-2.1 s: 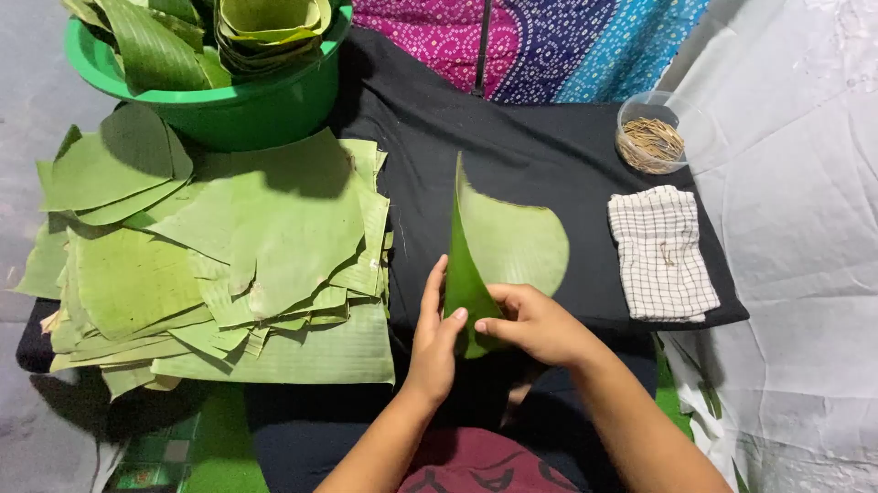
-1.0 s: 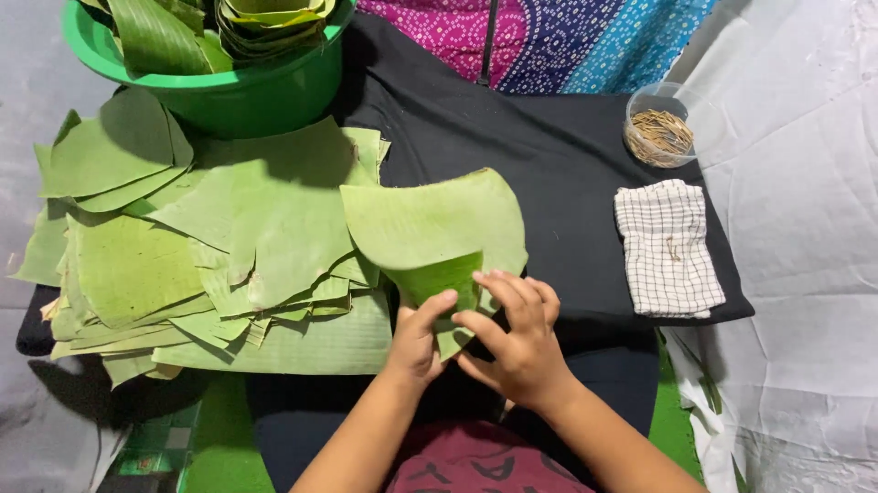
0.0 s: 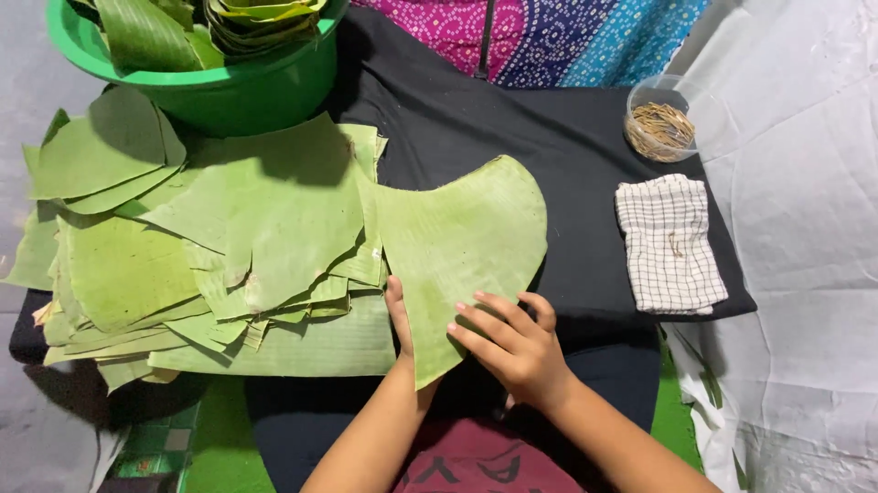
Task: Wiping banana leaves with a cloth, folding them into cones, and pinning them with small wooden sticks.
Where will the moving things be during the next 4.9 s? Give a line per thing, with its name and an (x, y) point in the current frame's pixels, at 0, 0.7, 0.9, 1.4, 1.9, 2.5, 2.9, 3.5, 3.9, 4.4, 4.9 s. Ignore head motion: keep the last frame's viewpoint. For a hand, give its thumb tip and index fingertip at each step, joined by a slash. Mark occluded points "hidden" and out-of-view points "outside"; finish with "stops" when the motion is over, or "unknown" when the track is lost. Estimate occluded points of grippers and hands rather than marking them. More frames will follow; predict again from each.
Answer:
green banana leaf piece: (460, 257) (468, 248) (475, 244) (508, 230) (518, 233) (549, 258) (550, 280) (520, 268) (522, 265) (540, 251) (507, 288)
left hand: (396, 282)/(437, 250) (398, 267)/(434, 247) (413, 261)/(439, 243) (446, 280)/(449, 247) (488, 289)/(474, 262) (478, 286)/(487, 268) (470, 319)/(481, 305) (492, 369)/(473, 275) (463, 333)/(473, 280) (468, 357)/(481, 336) (473, 352)/(456, 288)
right hand: (465, 339)/(453, 325) (507, 311)/(490, 305) (570, 277)/(541, 283) (670, 224)/(691, 181) (518, 307)/(508, 300) (535, 269)/(529, 276) (531, 259)/(518, 257) (492, 338)/(476, 292) (504, 304)/(510, 294) (518, 297)/(517, 307) (538, 255)/(542, 263)

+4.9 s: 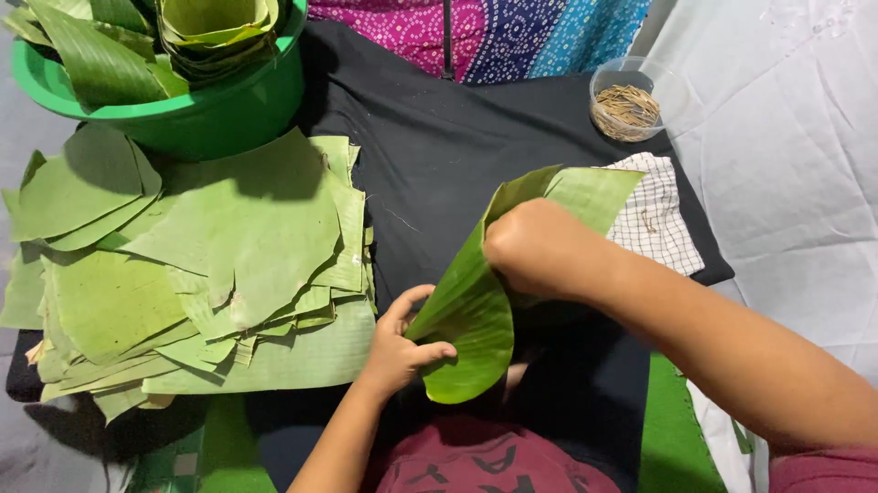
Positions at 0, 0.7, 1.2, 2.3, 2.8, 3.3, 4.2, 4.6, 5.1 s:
green banana leaf piece: (483, 285) (466, 250) (413, 202) (392, 228) (442, 223) (438, 223) (446, 206) (433, 194) (402, 225)
left hand: (457, 352)/(436, 290) (440, 322)/(418, 270) (458, 323)/(390, 261) (433, 317)/(426, 274) (448, 336)/(449, 292) (465, 316)/(449, 295) (462, 294)/(435, 268) (458, 287)/(437, 270) (454, 300)/(400, 225)
right hand: (509, 249)/(513, 257) (488, 211)/(475, 193) (459, 295)/(462, 279) (426, 311)/(458, 301) (425, 321)/(465, 288) (437, 329)/(453, 295) (455, 296)/(468, 259) (445, 305)/(465, 260) (459, 311)/(459, 265)

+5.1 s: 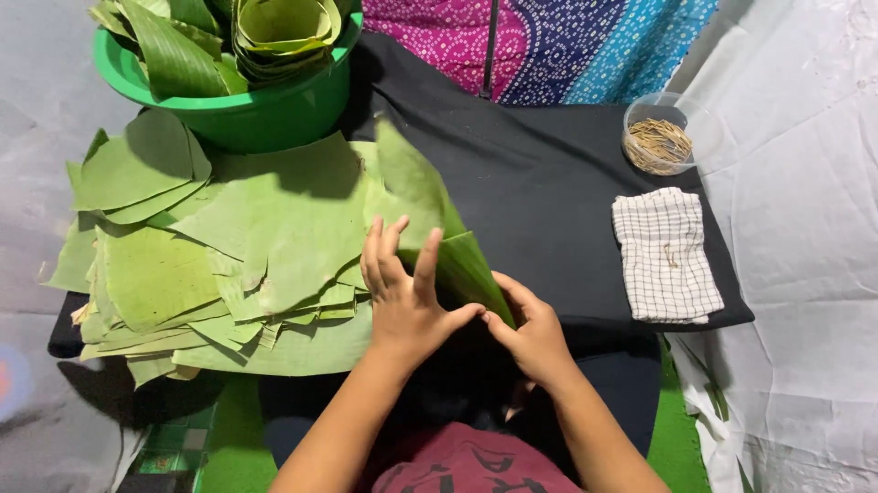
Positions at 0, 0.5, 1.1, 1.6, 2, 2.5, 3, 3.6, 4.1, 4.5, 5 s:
green banana leaf piece: (436, 230) (455, 213) (452, 223) (469, 242) (427, 249) (451, 263) (483, 294) (525, 242) (509, 242) (488, 261) (516, 276)
left hand: (478, 307)/(439, 229) (511, 324)/(435, 260) (485, 310)/(448, 265) (462, 314)/(437, 260) (377, 288)/(396, 253) (385, 269)/(405, 260) (405, 235)/(411, 234) (370, 256)/(385, 239) (452, 298)/(412, 260) (462, 314)/(459, 293) (471, 322)/(479, 297)
right hand: (481, 319)/(485, 274) (483, 320)/(493, 275) (472, 340)/(504, 266) (490, 315)/(520, 263) (523, 327)/(521, 325) (523, 369)/(507, 347) (572, 244)/(554, 224) (545, 294)/(546, 294) (507, 303)/(505, 306) (509, 312)/(505, 329) (510, 292)/(516, 293)

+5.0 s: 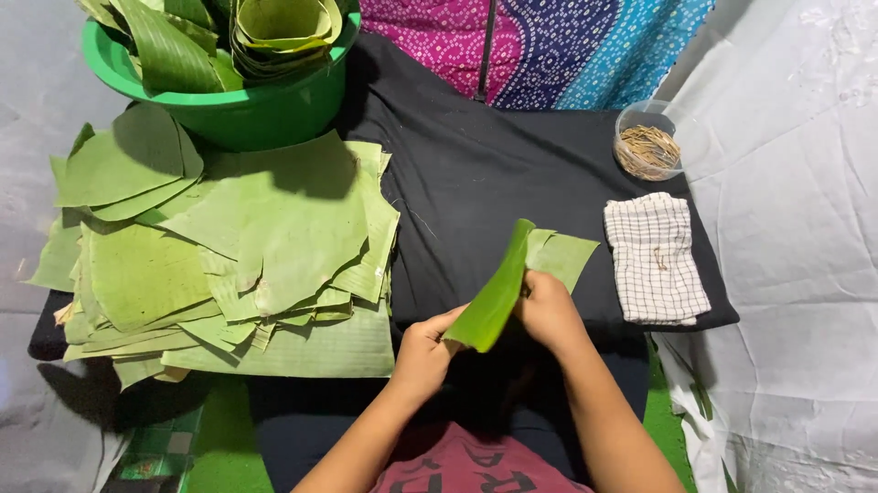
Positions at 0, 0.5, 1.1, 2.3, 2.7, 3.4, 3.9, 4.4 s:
green banana leaf piece: (510, 281) (511, 279) (481, 306) (493, 333) (501, 318) (551, 335) (463, 253) (448, 242)
left hand: (466, 326)/(474, 302) (454, 333)/(482, 300) (419, 309)/(415, 277) (469, 400)/(467, 322) (447, 349)/(452, 306) (481, 338)/(464, 316) (461, 341)/(448, 296) (475, 334)/(470, 307)
right hand: (503, 297)/(509, 297) (516, 281)/(504, 285) (504, 304)/(495, 308) (505, 322)/(506, 311) (520, 304)/(526, 308) (475, 336)/(474, 302) (487, 339)/(483, 320) (475, 331)/(489, 320)

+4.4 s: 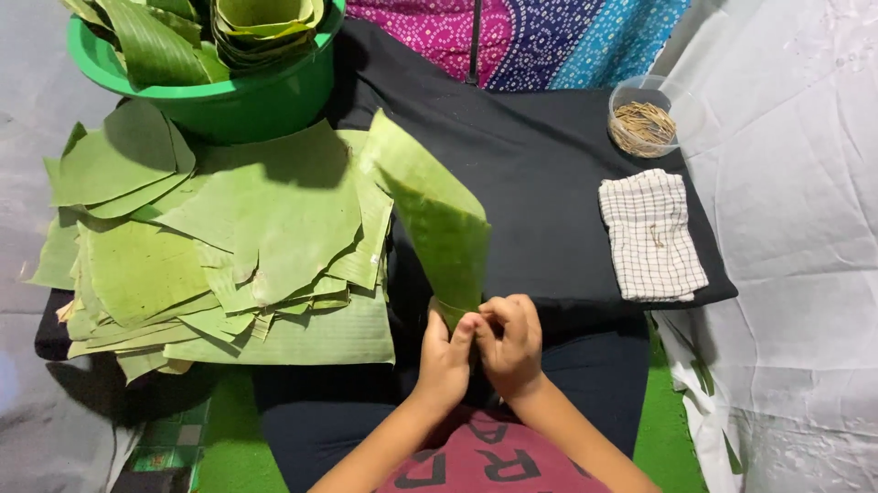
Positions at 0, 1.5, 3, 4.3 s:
green banana leaf piece: (439, 230) (467, 252) (442, 257) (450, 290)
left hand: (470, 320)/(465, 294) (478, 345)/(474, 320) (475, 310)/(447, 232) (464, 335)/(473, 322)
right hand: (470, 317)/(483, 305) (477, 353)/(477, 331) (498, 327)/(498, 282) (544, 305)/(526, 275)

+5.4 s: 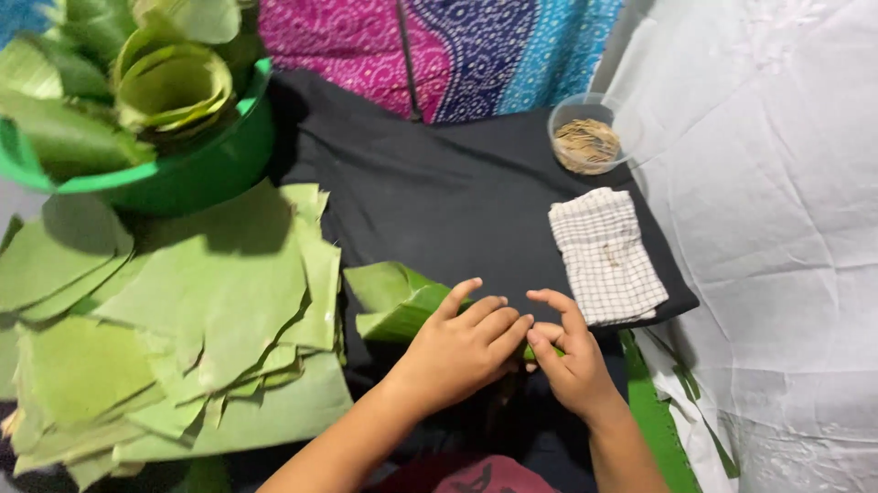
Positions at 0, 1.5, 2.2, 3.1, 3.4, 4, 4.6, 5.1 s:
green banana leaf piece: (418, 308) (541, 197) (483, 277) (478, 310) (480, 311) (476, 330) stops
small wooden pin stick: hidden hidden (514, 228) (500, 247) (504, 245) (505, 252) (507, 263) (508, 268)
left hand: (515, 352)/(525, 315) (543, 200)/(545, 185) (492, 228)/(482, 211) (493, 252)/(485, 236) (489, 254)/(484, 238) (482, 268)/(488, 263) (488, 279)/(498, 261) (490, 284)/(496, 261)
right hand: (534, 340)/(533, 296) (592, 130)/(578, 109) (520, 234)/(516, 217) (501, 226)/(505, 240) (515, 224)/(517, 238) (504, 236)/(513, 247) (513, 248)/(508, 252) (509, 257)/(511, 262)

